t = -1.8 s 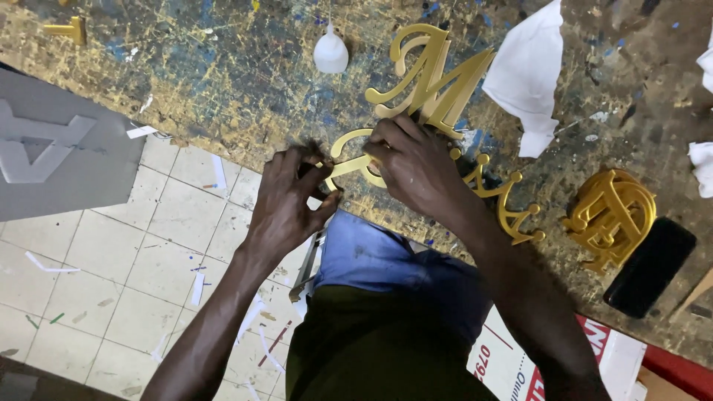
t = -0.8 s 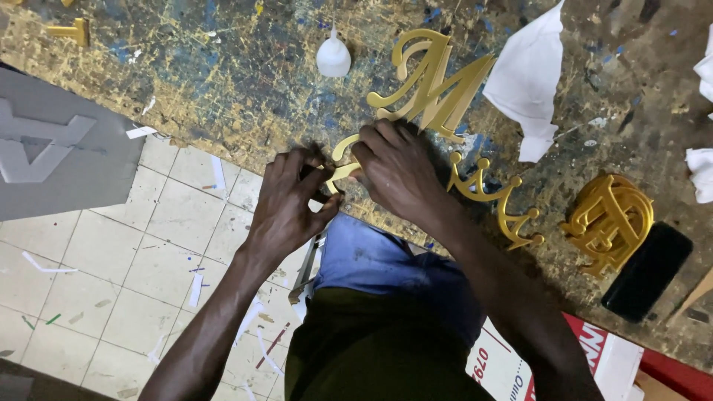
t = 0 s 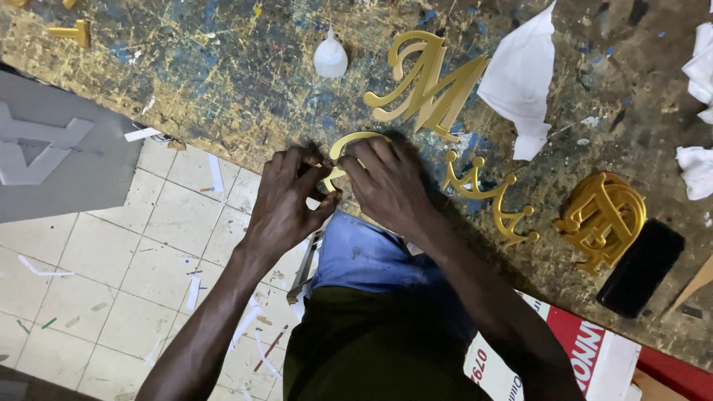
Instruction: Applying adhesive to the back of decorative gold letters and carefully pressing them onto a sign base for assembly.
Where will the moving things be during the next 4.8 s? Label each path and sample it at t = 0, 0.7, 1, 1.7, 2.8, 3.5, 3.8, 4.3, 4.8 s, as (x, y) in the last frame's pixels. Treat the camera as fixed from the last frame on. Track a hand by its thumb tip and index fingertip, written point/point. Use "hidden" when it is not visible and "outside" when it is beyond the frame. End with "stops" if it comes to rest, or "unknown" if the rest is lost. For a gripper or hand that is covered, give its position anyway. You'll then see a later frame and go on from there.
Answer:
gold script letter P: (341, 163) (372, 162) (372, 162) (350, 166) (355, 165) (364, 162) (366, 160) (365, 162) (359, 165)
left hand: (334, 196)/(329, 175) (340, 196)/(335, 175) (339, 196)/(335, 173) (339, 196)/(331, 172) (335, 197)/(329, 174) (337, 195)/(333, 172) (336, 198)/(332, 169) (339, 193)/(330, 154) (331, 190)/(313, 183)
right hand: (350, 171)/(350, 168) (435, 200)/(419, 186) (457, 162)/(443, 198) (352, 141)/(339, 149) (364, 148)/(351, 145) (383, 140)/(376, 142) stops

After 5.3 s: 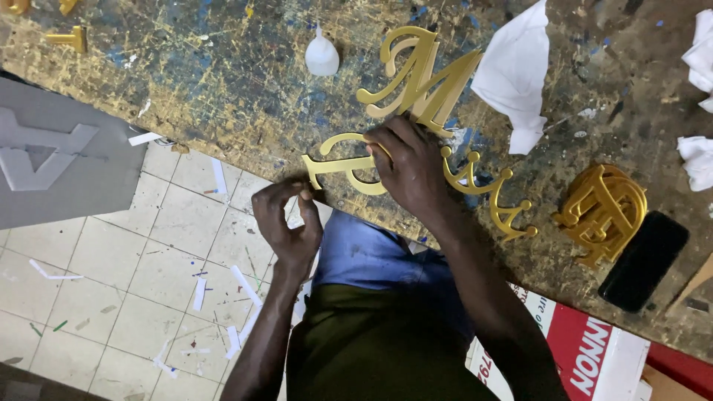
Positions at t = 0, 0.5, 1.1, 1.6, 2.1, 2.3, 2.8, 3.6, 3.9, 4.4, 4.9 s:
gold script letter P: (349, 164) (367, 163) (367, 163) (360, 157) (336, 131) (357, 138) (317, 135) stops
white tissue piece: (515, 75) (515, 75) (515, 75) (515, 75) (515, 75) (515, 75) (515, 75) (515, 75) (515, 75) (519, 53) (553, 61)
left hand: (303, 190)/(301, 187) (358, 140)/(371, 140) (362, 137)/(371, 136) (355, 134)/(358, 131) (326, 113)/(325, 94) (361, 122)/(357, 115) (428, 153)/(427, 147) (393, 175)/(398, 169) (398, 137)/(402, 130) (396, 112)/(395, 90) (400, 107)/(400, 82)
right hand: (367, 143)/(363, 139) (394, 151)/(389, 149) (387, 158)/(386, 154) (389, 165)/(387, 156) (399, 166)/(391, 154) (414, 162)/(407, 151) (437, 150)/(434, 145) (407, 154)/(404, 149) (435, 137)/(448, 123) (491, 104)/(488, 90) (454, 133)/(460, 118)

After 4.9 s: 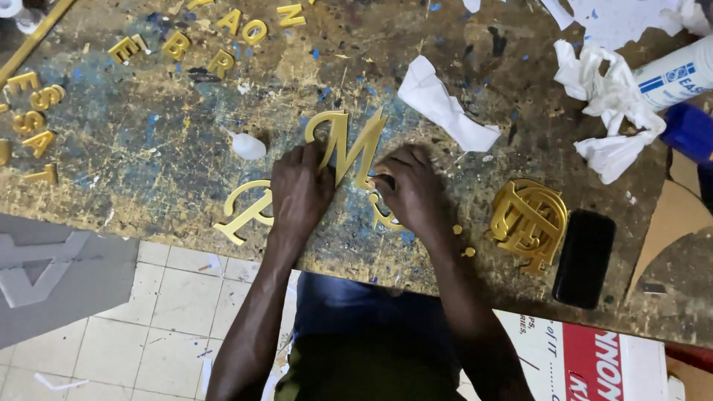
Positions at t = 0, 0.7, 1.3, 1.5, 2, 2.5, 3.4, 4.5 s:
gold script letter M: (346, 147) (347, 135) (234, 185) (215, 187) (284, 182) (179, 200) (191, 175) (201, 172)
small white glue bottle: (247, 146) (247, 146) (247, 146) (248, 149) (398, 161) (363, 174) (355, 177) (375, 170)
left hand: (327, 172)/(322, 153) (318, 166)/(317, 150) (219, 217)/(222, 198) (213, 228)/(214, 202) (276, 219)/(282, 204) (190, 223)/(192, 220) (209, 226)/(205, 214) (212, 221)/(207, 210)
right hand: (375, 184)/(377, 171) (362, 184)/(368, 174) (285, 174)/(279, 138) (244, 161)/(244, 135) (393, 168)/(405, 152) (354, 176)/(365, 166) (347, 178)/(356, 168) (364, 174)/(376, 163)

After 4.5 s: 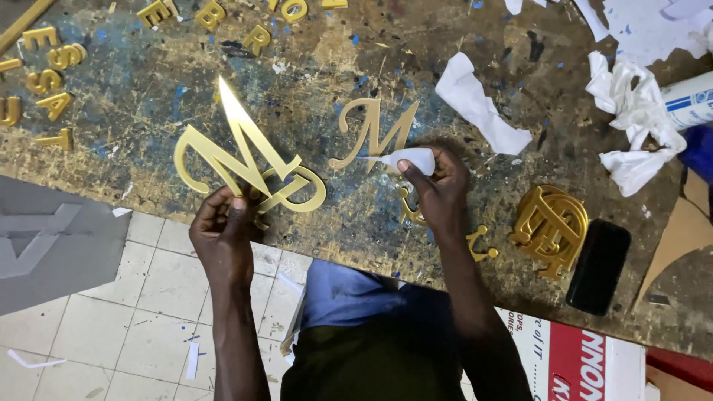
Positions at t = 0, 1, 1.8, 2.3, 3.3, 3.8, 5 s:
gold script letter M: (234, 148) (250, 121) (257, 113) (259, 112) (250, 116) (253, 118) (263, 120)
small white glue bottle: (410, 160) (424, 136) (428, 115) (420, 112) (398, 123) (399, 133) (430, 125)
left hand: (241, 200)/(235, 188) (254, 172)/(247, 162) (259, 166)/(252, 155) (260, 165)/(253, 153) (253, 171)/(246, 158) (255, 172)/(249, 160) (263, 169)/(258, 158)
right hand: (400, 164)/(411, 154) (414, 136)/(424, 132) (418, 110)/(429, 108) (410, 109)/(421, 106) (385, 124)/(397, 121) (391, 133)/(400, 128) (422, 121)/(431, 122)

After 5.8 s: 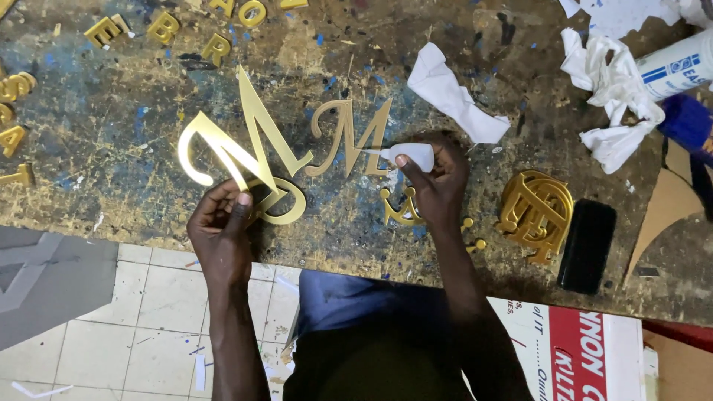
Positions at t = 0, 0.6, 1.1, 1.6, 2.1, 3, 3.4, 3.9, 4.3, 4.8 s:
gold script letter M: (239, 139) (246, 140) (245, 144) (244, 141) (243, 142) (247, 137) (253, 140) (259, 141) (262, 143) (267, 142)
small white glue bottle: (410, 156) (410, 174) (414, 168) (425, 151) (435, 138) (444, 128) (440, 151) (437, 171) (431, 182) (441, 186)
left hand: (246, 194)/(239, 180) (250, 197)/(243, 184) (249, 199)/(243, 186) (248, 197)/(242, 184) (246, 196)/(240, 183) (251, 193)/(243, 180) (257, 196)/(251, 183) (261, 199)/(255, 184) (264, 199)/(258, 184) (269, 198)/(262, 183)
right hand: (401, 152)/(410, 143) (400, 178)/(411, 170) (404, 169)/(414, 163) (412, 149)/(423, 146) (423, 134)/(435, 131) (435, 124)/(447, 121) (429, 148)/(441, 144) (420, 166)/(432, 157) (423, 186)/(434, 178) (432, 186)/(442, 179)

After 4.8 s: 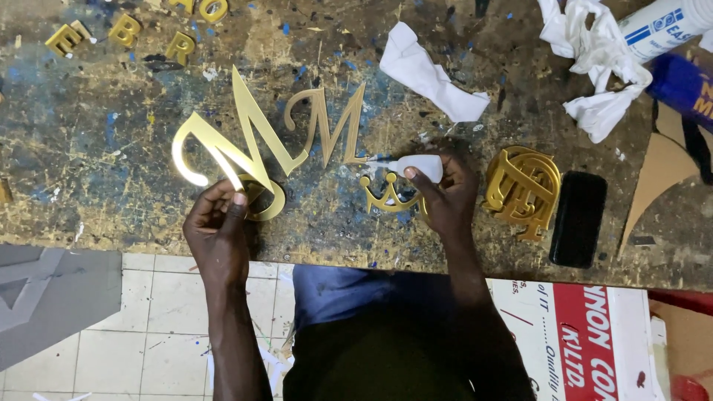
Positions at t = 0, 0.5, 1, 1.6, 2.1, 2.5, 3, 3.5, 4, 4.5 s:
gold script letter M: (235, 137) (245, 134) (288, 144) (317, 128) (321, 127) stops
small white glue bottle: (420, 168) (446, 159) (428, 116) stops
left hand: (242, 194)/(235, 180) (251, 192)/(243, 179) (278, 202)/(274, 180) (303, 192)/(301, 164) (282, 167)/(270, 139) (284, 177)/(287, 158) (288, 173)/(284, 154) stops
right hand: (410, 169)/(422, 161) (441, 156)/(446, 155) (413, 121)/(420, 106) (375, 171)/(363, 161) (367, 161)/(361, 157) (363, 166)/(357, 163) (356, 163)/(354, 160) stops

